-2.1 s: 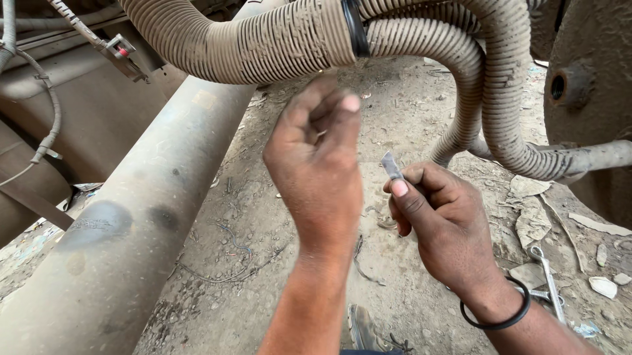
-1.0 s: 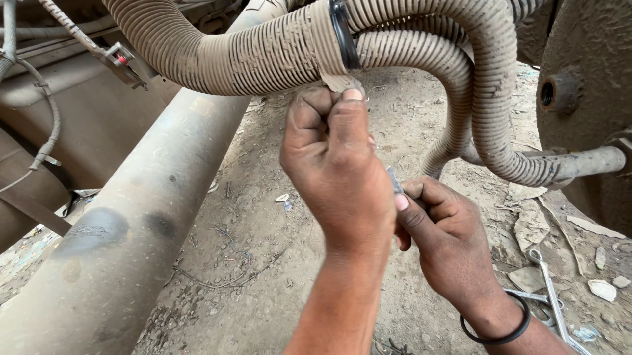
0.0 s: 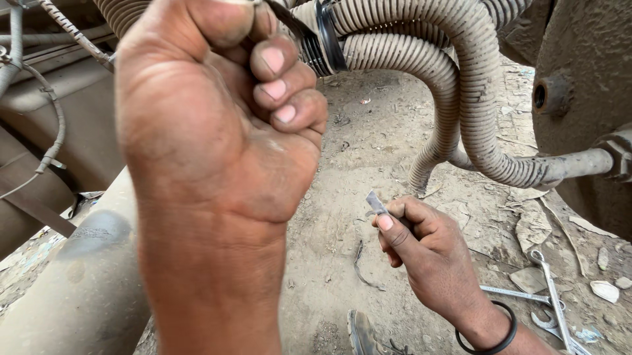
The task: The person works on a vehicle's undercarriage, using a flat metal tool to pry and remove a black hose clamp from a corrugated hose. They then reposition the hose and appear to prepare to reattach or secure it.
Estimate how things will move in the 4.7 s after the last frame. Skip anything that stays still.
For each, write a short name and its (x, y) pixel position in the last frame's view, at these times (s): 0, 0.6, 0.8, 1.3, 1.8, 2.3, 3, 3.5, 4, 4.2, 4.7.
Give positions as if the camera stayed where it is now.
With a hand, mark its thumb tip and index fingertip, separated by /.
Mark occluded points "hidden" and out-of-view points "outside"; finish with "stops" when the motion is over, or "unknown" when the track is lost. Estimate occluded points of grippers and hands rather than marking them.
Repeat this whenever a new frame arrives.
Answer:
flat metal blade: (379, 208) (360, 218) (357, 224) (346, 216) (341, 168) (355, 118) (353, 104) (363, 103) (381, 103) (385, 114) (403, 163)
dusty black tape strip: (288, 20) (284, 30) (292, 48) (287, 5) (325, 15) (336, 33) (336, 43) (338, 49) (344, 83) (347, 91) (351, 109)
left hand: (239, 12)/(230, 41) (246, 3)/outside (289, 43)/(280, 14) (316, 3)/(295, 5) outside/(284, 13) outside/(275, 17) (281, 0)/(277, 14) (277, 3)/(274, 14) (210, 1)/(219, 18) (240, 83)/(252, 93) (344, 109)/(364, 113)
right hand: (382, 219)/(379, 234) (364, 229)/(364, 245) (359, 234)/(360, 250) (349, 225)/(351, 244) (344, 176)/(339, 195) (349, 90)/(345, 98) (344, 79)/(345, 80) (346, 80)/(344, 99) (354, 106)/(353, 107) (358, 117)/(357, 118) (373, 170)/(365, 162)

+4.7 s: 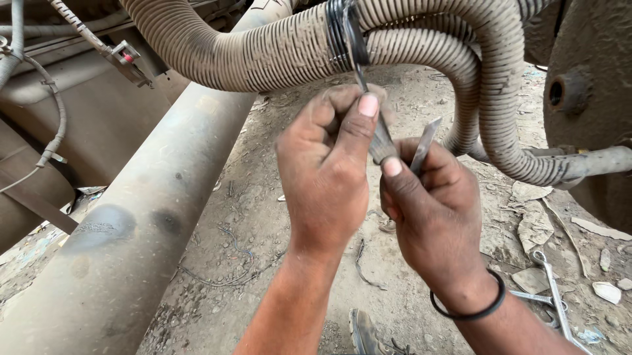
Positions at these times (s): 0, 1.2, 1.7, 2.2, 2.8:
flat metal blade: (420, 158) (386, 86) (367, 107) (398, 84) (408, 159)
dusty black tape strip: (369, 104) (351, 43) (351, 41) (355, 54) (369, 107)
right hand: (390, 164)/(382, 157) (359, 83)/(367, 86) (357, 71)/(361, 80) (368, 78)/(375, 101) (376, 159)/(371, 160)

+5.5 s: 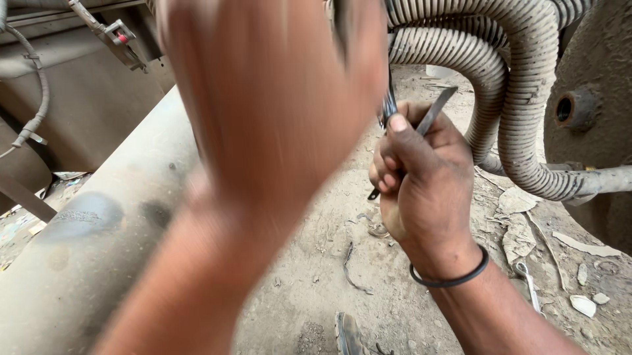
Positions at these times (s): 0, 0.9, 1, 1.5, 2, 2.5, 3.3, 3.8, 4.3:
flat metal blade: (423, 126) (423, 236) (423, 247) (425, 263) (427, 276) (433, 280) (432, 294) stops
dusty black tape strip: (389, 99) (378, 189) (363, 201) (409, 270) (431, 270) stops
wide corrugated hose sleeve: (270, 45) (270, 45) (270, 45) (270, 45) (261, 36) (259, 32) (245, 37) (263, 52) (276, 46)
left hand: outside/(332, 24) (373, 191)/(369, 203) (370, 210)/(363, 214) (349, 69)/(344, 6) (327, 54)/outside (344, 82)/outside (365, 13)/(375, 8) (373, 59)/outside (250, 98)/(240, 73)
right hand: (397, 119)/(393, 119) (397, 236)/(394, 229) (405, 246)/(402, 243) (443, 273)/(440, 259) (419, 277)/(419, 262) (426, 280)/(428, 266) (427, 298)/(427, 284) (425, 304)/(425, 291) (427, 302)/(430, 296)

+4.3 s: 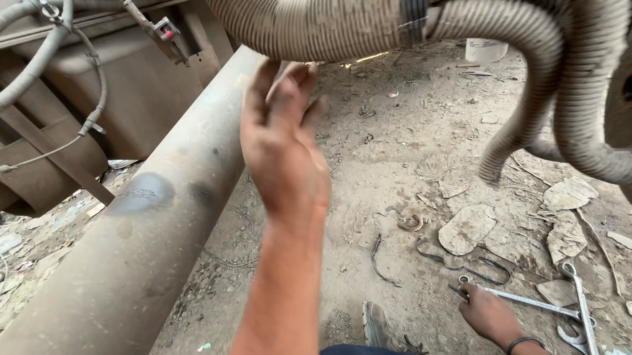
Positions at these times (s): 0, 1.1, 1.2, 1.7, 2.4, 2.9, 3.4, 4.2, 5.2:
flat metal blade: (461, 293) (349, 141) (342, 136) (336, 121) (323, 98) (329, 103) (320, 103) (318, 118) (358, 93)
wide corrugated hose sleeve: (316, 30) (312, 39) (309, 40) (306, 36) (307, 38) (313, 37) (305, 37) (310, 45) (317, 36)
left hand: (290, 81)/(280, 59) (208, 35)/(251, 25) (205, 34)/(249, 25) (209, 37)/(254, 15) (215, 53)/(258, 42) (215, 41)/(264, 29) (215, 44)/(273, 46) (211, 36)/(274, 15) (231, 48)/(272, 20)
right hand: (459, 298)/(462, 292) (354, 135)/(326, 146) (344, 128)/(317, 141) (336, 121)/(315, 137) (319, 79)/(301, 106) (331, 89)/(311, 111) (328, 92)/(310, 115) (320, 106)/(293, 118) (370, 92)/(354, 119)

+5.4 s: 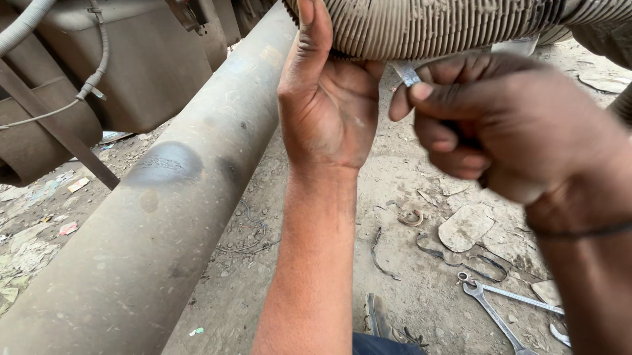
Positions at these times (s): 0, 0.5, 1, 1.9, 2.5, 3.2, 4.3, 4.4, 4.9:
flat metal blade: (419, 91) (391, 103) (383, 103) (371, 90) (306, 157) (364, 101) (377, 110) stops
wide corrugated hose sleeve: (395, 28) (399, 27) (393, 30) (385, 38) (394, 40) (390, 37) (390, 26) stops
left hand: (309, 36)/(347, 13) (307, 27)/(360, 18) (312, 14)/(366, 33) (314, 25)/(350, 38) (314, 38)/(334, 27) (312, 39)/(339, 19) (301, 25)/(352, 14) (300, 30)/(353, 12) (299, 29)/(353, 29)
right hand: (424, 85)/(408, 112) (391, 90)/(375, 109) (385, 92)/(364, 108) (374, 66)/(354, 82) (290, 154)/(279, 187) (359, 101)/(362, 134) (369, 98)/(369, 131) (368, 96)/(366, 128) (374, 96)/(371, 128)

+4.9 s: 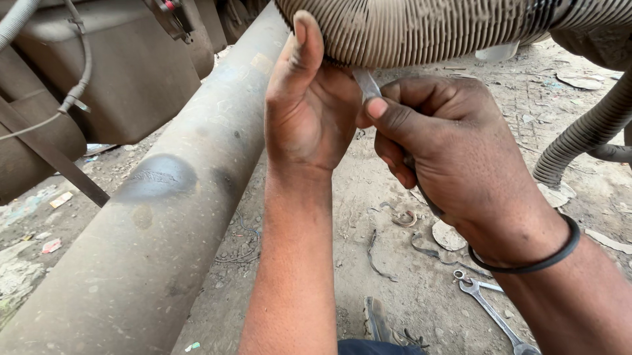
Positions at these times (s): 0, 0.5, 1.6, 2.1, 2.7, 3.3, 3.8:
flat metal blade: (379, 111) (381, 108) (416, 253) (427, 288) (438, 324) stops
wide corrugated hose sleeve: (387, 33) (386, 35) (380, 13) (390, 2) outside outside outside
left hand: (295, 37)/(347, 35) (294, 36)/(343, 23) (329, 27)/(318, 10) (464, 43)/outside (495, 48)/outside (508, 39)/outside (519, 26)/outside
right hand: (372, 101)/(370, 132) (372, 94)/(365, 125) (411, 254)/(423, 267) (442, 309)/(440, 299) (444, 319)/(446, 305) (442, 324)/(444, 308) (444, 324)/(444, 312)

